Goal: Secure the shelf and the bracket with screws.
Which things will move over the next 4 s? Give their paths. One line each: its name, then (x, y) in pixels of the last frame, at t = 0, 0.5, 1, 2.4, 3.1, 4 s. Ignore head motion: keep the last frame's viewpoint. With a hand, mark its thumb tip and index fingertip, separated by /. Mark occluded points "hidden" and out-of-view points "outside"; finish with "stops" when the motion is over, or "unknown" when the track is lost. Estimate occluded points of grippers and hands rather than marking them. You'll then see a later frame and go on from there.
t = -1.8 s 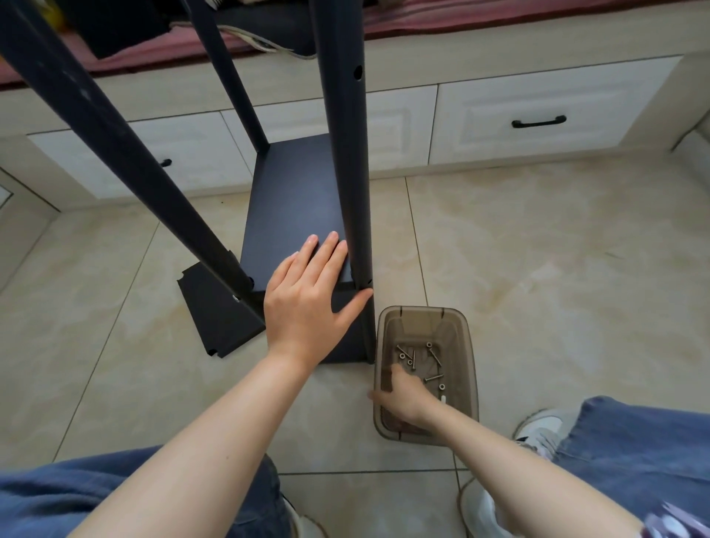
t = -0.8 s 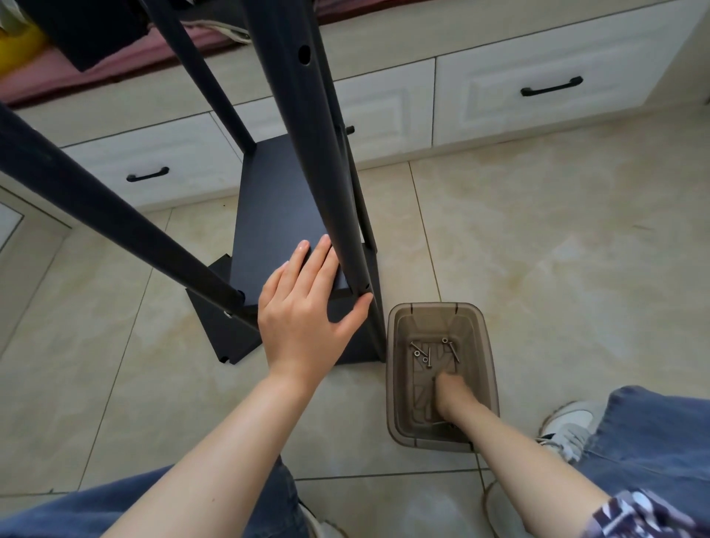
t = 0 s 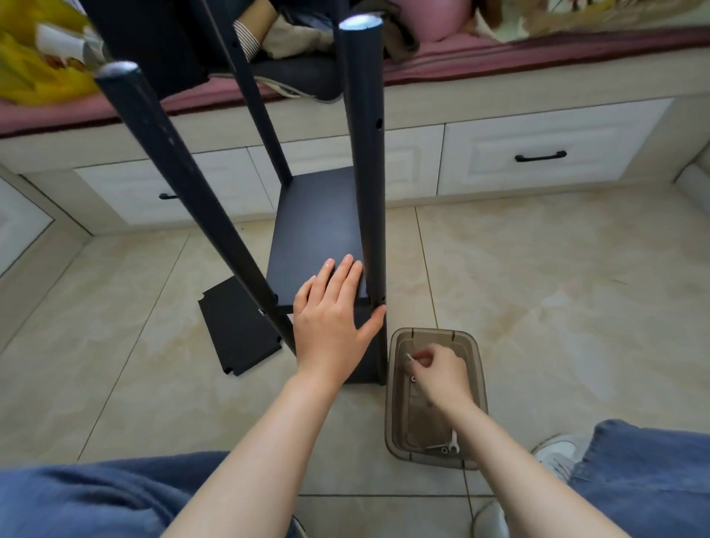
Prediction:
silver screw: (412, 358) (400, 304) (393, 312) (389, 306) (386, 303) (384, 302)
left hand: (380, 300)/(354, 263) (343, 308)/(348, 302) (362, 285)/(365, 290) (359, 289)/(368, 288) stops
right hand: (413, 358)/(413, 355) (399, 312)/(402, 303) (391, 321)/(396, 311) (389, 311)/(389, 303) (385, 307)/(389, 300) (384, 306)/(385, 301)

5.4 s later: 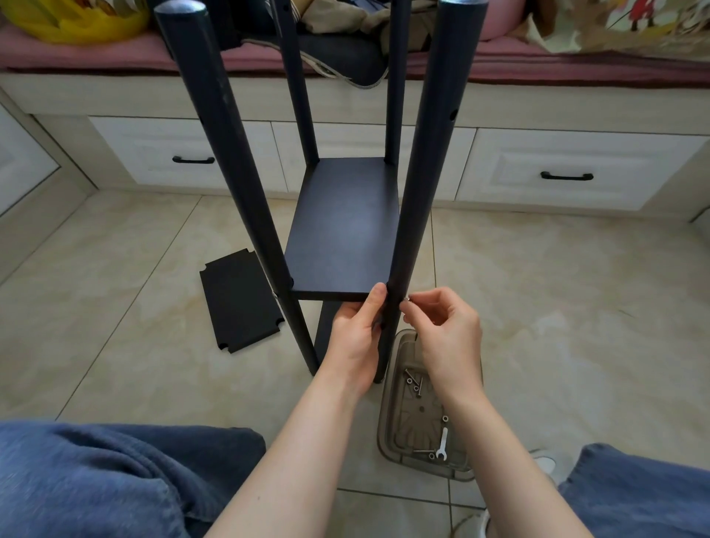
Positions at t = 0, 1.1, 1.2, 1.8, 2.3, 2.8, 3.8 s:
black metal shelf rack: (345, 225) (344, 224) (344, 223) (343, 225) (354, 224) (354, 223) (359, 218)
left hand: (383, 284)/(391, 283) (402, 303)/(381, 271) (404, 305)/(386, 276) (400, 299)/(387, 272) (396, 297)/(382, 280) (395, 298)/(382, 277) (410, 297)/(399, 265)
right hand: (403, 303)/(407, 303) (404, 297)/(403, 293) (406, 297)/(403, 295) (418, 380)/(415, 381) (411, 381)/(405, 376) (416, 378)/(414, 368) (405, 306)/(412, 304)

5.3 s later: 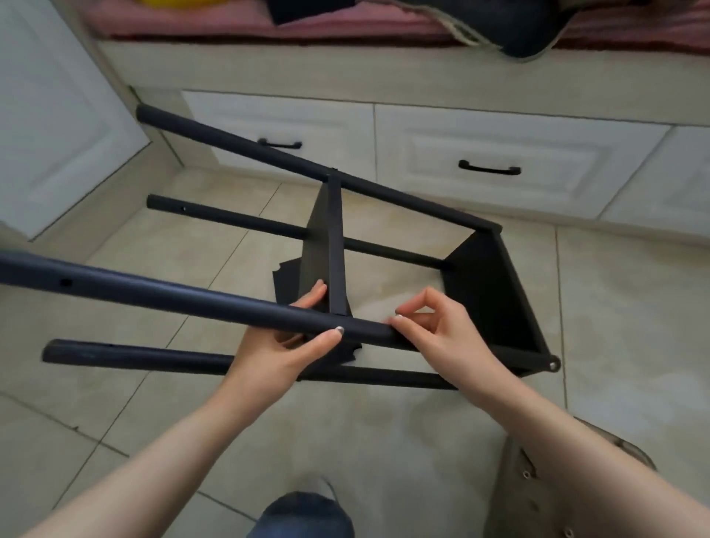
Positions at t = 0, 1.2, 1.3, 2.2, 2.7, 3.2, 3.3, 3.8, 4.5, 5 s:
black metal shelf rack: (331, 253) (326, 319) (326, 318) (325, 318) (323, 321) stops
silver screw: (339, 329) (341, 406) (340, 405) (341, 406) (341, 418) (341, 425) stops
small silver nut: (395, 316) (385, 380) (385, 379) (383, 380) hidden hidden hidden hidden hidden hidden
left hand: (340, 339)/(327, 282) (340, 409)/(340, 406) (340, 406)/(343, 414) (344, 402)/(348, 355) (343, 417)/(347, 366) (343, 425)/(346, 373) stops
right hand: (389, 318)/(399, 317) (381, 384)/(385, 382) (380, 384)/(384, 382) (377, 383)/(380, 381) (342, 381)/(339, 380) (341, 399)/(339, 394) (341, 399)/(338, 396) (340, 398)/(336, 401) (338, 405)/(344, 409) (339, 404)/(341, 409)

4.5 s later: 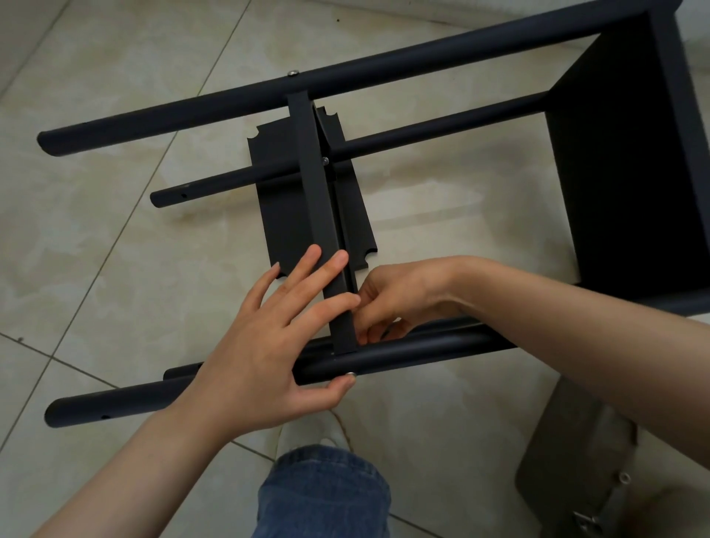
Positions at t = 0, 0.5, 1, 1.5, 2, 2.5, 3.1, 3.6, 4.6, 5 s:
silver screw: (351, 374) (352, 373) (346, 374) (347, 372) (347, 371) (344, 370) (341, 369) (341, 369) (336, 369) (335, 369)

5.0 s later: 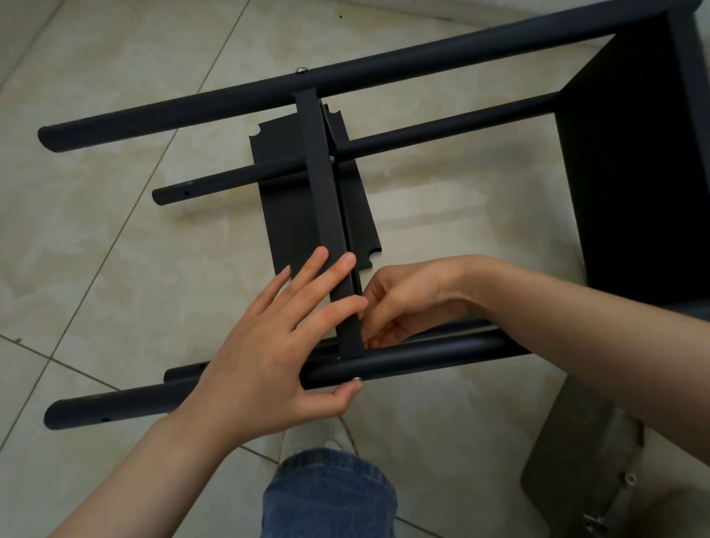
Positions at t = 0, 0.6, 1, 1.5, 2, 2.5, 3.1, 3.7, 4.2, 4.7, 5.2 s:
black metal shelf rack: (330, 221) (329, 220) (328, 220) (330, 222) (331, 225) (327, 238) (325, 245) (337, 232) (402, 34) hidden hidden
silver screw: (357, 378) (361, 381) (360, 381) (368, 408) (370, 477) hidden hidden hidden hidden hidden hidden
left hand: (360, 381)/(367, 297) (360, 381)/(367, 297) (360, 380)/(366, 296) (361, 380)/(365, 296) (364, 377)/(365, 291) (340, 396)/(348, 319) (253, 411)/(276, 405) (231, 352)/(252, 337) unknown
right hand: (357, 338)/(352, 345) (354, 339)/(352, 349) (357, 340)/(354, 350) (354, 344)/(356, 356) (362, 328)/(371, 351) (392, 371)/(368, 346) (404, 370)/(381, 346) (446, 331)/(405, 316) (503, 246)/(479, 207) (585, 284)/(628, 190) outside

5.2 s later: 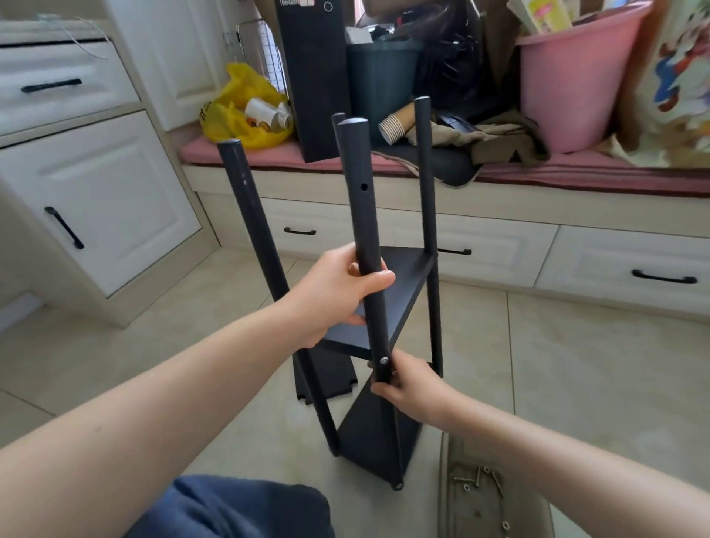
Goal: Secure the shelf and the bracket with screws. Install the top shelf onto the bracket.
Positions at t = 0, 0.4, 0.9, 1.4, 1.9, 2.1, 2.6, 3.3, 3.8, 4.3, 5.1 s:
black metal shelf rack: (375, 305) (391, 334) (419, 328) (421, 324) (384, 325) (379, 320) (411, 331) (473, 328) (468, 336) (463, 339) (460, 342)
left hand: (391, 272)/(386, 269) (444, 318)/(436, 312) (496, 320)/(491, 310) (425, 305)/(420, 312) (360, 305)/(349, 312) (325, 255)/(321, 264) (334, 243)/(335, 246) (385, 267)/(384, 258) (377, 292)/(370, 285) (373, 300)/(362, 290) (317, 378)/(317, 379)
right hand: (371, 384)/(373, 368) (436, 431)/(425, 410) (458, 429)/(450, 406) (479, 332)/(490, 340) (470, 248)/(478, 240) (477, 257)/(485, 249) (537, 300)/(551, 288) (598, 307)/(621, 296) (594, 329)/(627, 325) (587, 337)/(608, 329) (404, 395)/(410, 383)

